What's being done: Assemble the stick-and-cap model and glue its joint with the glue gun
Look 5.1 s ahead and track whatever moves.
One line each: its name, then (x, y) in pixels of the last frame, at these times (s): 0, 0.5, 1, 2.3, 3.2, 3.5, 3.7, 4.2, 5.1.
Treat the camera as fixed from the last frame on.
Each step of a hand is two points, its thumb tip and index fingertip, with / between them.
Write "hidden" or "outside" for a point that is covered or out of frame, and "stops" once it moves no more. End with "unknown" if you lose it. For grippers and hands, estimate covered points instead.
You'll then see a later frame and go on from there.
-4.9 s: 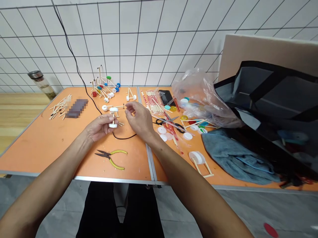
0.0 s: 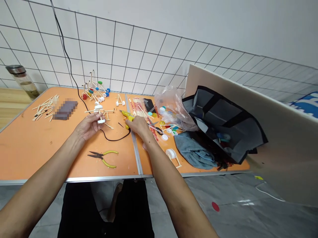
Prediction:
yellow hot glue gun: (129, 117) (131, 113) (129, 106) (119, 114) stops
right hand: (126, 120)/(130, 120) (129, 118)/(132, 119) (126, 113)/(129, 113) (115, 119)/(114, 120) (116, 119)/(114, 119) (116, 119)/(115, 119) (116, 119)/(116, 120) (116, 118)/(115, 119) (116, 119)/(116, 122)

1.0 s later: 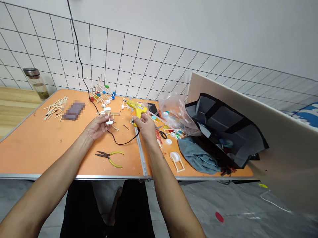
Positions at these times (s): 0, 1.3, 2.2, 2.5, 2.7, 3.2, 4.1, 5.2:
yellow hot glue gun: (138, 110) (129, 117) stops
right hand: (133, 116)/(135, 116) (123, 122)/(120, 122) (124, 122)/(121, 121) (124, 121)/(122, 122) (124, 121)/(122, 122) (124, 121)/(122, 121) (124, 121)/(122, 124) (124, 122)/(122, 124)

